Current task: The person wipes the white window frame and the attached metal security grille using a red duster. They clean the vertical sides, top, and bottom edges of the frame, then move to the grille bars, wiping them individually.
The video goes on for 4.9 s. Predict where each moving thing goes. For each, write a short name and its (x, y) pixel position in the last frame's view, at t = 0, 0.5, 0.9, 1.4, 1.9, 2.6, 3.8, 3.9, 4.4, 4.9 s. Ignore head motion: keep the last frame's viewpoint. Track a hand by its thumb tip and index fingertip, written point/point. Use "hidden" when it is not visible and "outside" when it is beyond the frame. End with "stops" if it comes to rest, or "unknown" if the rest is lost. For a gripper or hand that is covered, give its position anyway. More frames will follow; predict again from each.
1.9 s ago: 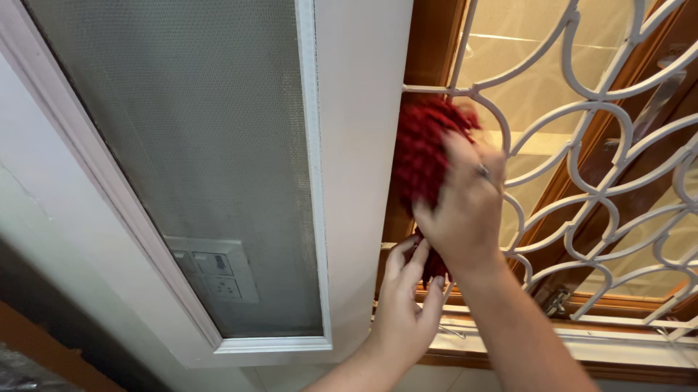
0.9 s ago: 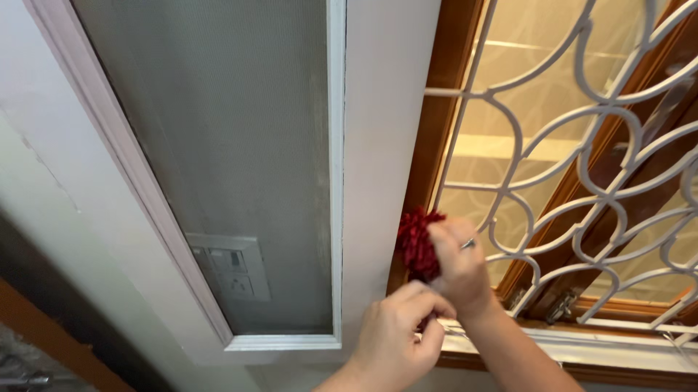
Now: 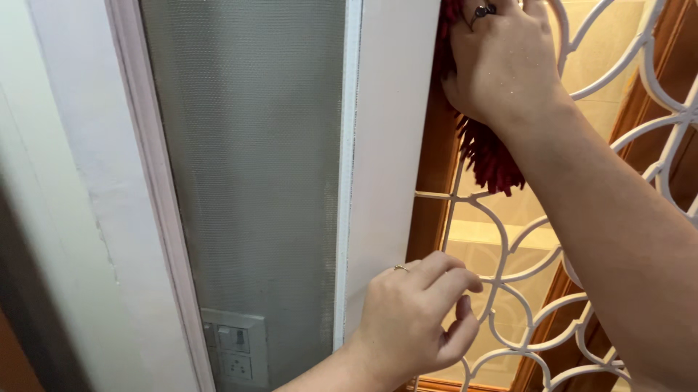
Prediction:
red shaggy duster: (485, 152) (431, 140) outside outside outside outside outside outside outside outside
left hand: (460, 303)/(468, 292) (460, 242)/(471, 235) (469, 136)/(472, 122) (467, 146)/(462, 132) (540, 42)/(529, 29) outside outside outside outside outside
right hand: (459, 69)/(474, 50) (439, 158)/(424, 137) outside outside outside outside outside outside unknown

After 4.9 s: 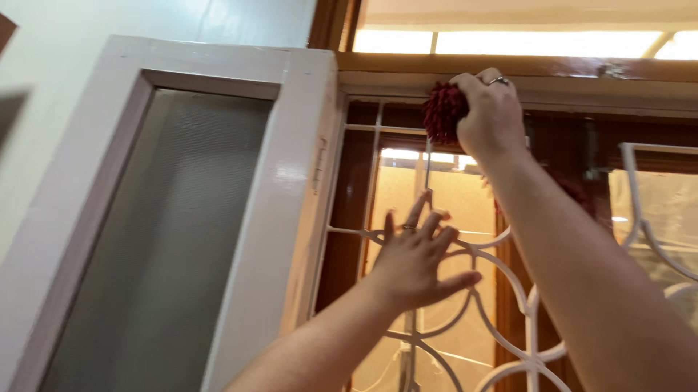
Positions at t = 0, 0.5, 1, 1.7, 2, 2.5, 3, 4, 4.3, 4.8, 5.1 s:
red shaggy duster: (445, 113) (395, 125) (556, 162) (613, 210) (633, 124) outside (617, 148) outside (627, 207) outside outside
left hand: (478, 279)/(450, 233) (471, 282)/(460, 226) (490, 288)/(468, 231) (534, 314)/(497, 228) (543, 304)/(503, 222) (575, 305)/(544, 217) (682, 303)/(606, 226) (661, 275)/(589, 224) (657, 280)/(584, 226) (648, 279)/(585, 226) (649, 278)/(583, 222)
right hand: (475, 111)/(458, 86) (418, 120)/(399, 103) (560, 162)/(570, 140) (635, 191)/(601, 190) (680, 127)/(642, 109) outside (651, 138)/(619, 122) outside/(685, 106) (622, 146)/(596, 121) outside outside

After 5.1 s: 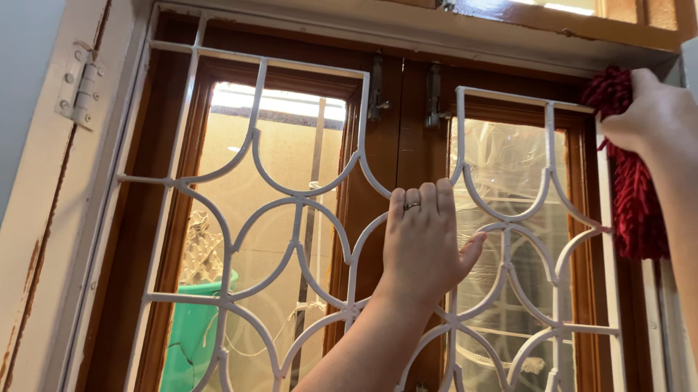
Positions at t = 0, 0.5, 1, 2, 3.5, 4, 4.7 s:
red shaggy duster: (630, 174) (660, 271) (596, 234) (603, 243) (592, 330) (606, 305) (625, 322)
left hand: (482, 233)/(436, 179) (481, 231)/(432, 177) (482, 235)/(434, 178) (485, 240)/(441, 182) (508, 270)/(477, 230) (482, 269)/(459, 233) (486, 281)/(461, 235)
right hand: (612, 123)/(645, 87) (624, 209)/(662, 179) (569, 149)/(569, 147) (560, 176)/(544, 158) (544, 261)/(561, 215) (590, 247)/(580, 217) (624, 236)/(613, 224)

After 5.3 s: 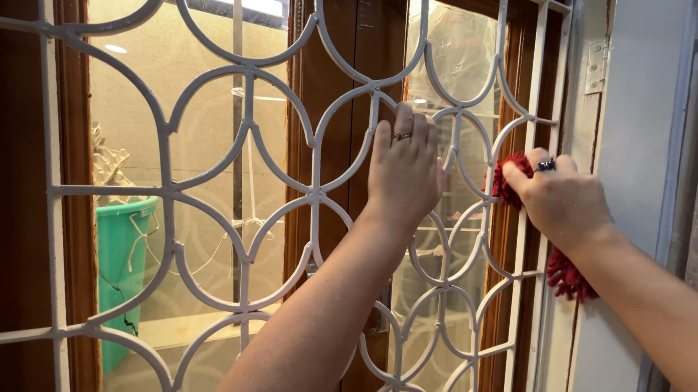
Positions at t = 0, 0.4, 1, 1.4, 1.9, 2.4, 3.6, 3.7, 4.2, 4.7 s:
red shaggy duster: (515, 183) (548, 272) (525, 279) (520, 311) (445, 168) (479, 184) (415, 169) (375, 143) (365, 156) (384, 268)
left hand: (436, 164)/(424, 120) (438, 168)/(425, 123) (433, 174)/(417, 130) (440, 226)/(421, 175) (431, 285)/(417, 226) (381, 270)/(399, 227) (372, 263)/(322, 184) (376, 259)/(324, 186) (357, 260)/(319, 199) (328, 253)/(318, 209)
right hand: (535, 181)/(516, 166) (557, 225)/(555, 197) (515, 229)/(541, 196) (523, 276)/(528, 250) (466, 156)/(471, 126) (473, 164)/(471, 137) (414, 148)/(422, 132) (372, 150)/(400, 124) (349, 162)/(369, 139) (325, 214)/(334, 183)

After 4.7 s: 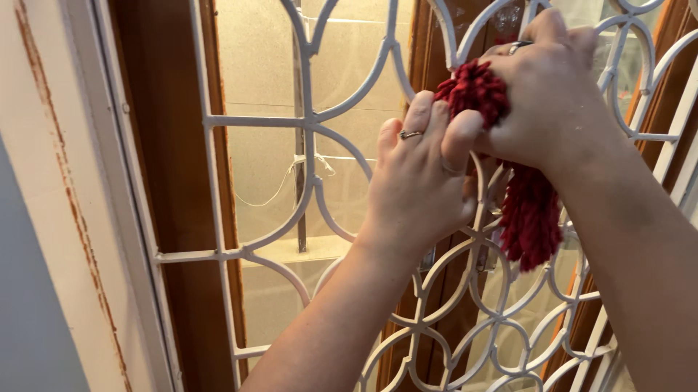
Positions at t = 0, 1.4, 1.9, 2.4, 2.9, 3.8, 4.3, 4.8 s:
red shaggy duster: (526, 191) (601, 120) (503, 134) (505, 118) (389, 36) (398, 87) (345, 78) (350, 98)
left hand: (462, 170)/(467, 119) (483, 160)/(491, 107) (486, 181)/(497, 106) (369, 130)/(351, 43) (351, 121)/(298, 82) (328, 132)/(306, 88) (335, 145)/(302, 87) (338, 153)/(304, 94)
right hand: (459, 125)/(471, 88) (599, 12)/outside outside outside outside outside outside outside

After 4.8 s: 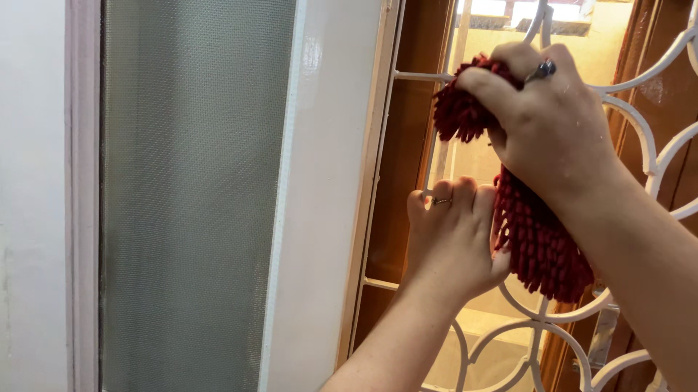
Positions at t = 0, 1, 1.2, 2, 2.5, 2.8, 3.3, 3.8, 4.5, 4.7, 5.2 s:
red shaggy duster: (529, 212) (534, 190) (545, 219) (475, 306) (587, 269) (524, 307) (618, 295) (548, 366) (656, 355) (569, 382) outside
left hand: (502, 249)/(480, 201) (493, 254)/(481, 206) (498, 267)/(477, 202) (441, 330)/(397, 251) (447, 326)/(397, 252) (451, 327)/(397, 255) (443, 332)/(396, 259) (449, 329)/(400, 256) (451, 339)/(400, 265) (455, 340)/(401, 268) (460, 353)/(399, 267)
right hand: (489, 118)/(469, 80) (540, 97)/(535, 65) (535, 136)/(522, 94) (460, 220)/(452, 182) (582, 184)/(556, 159) (525, 250)/(523, 199) (597, 198)/(616, 155) (514, 251)/(539, 198) (627, 288)/(608, 240) (527, 308)/(526, 258) (497, 348)/(517, 284)

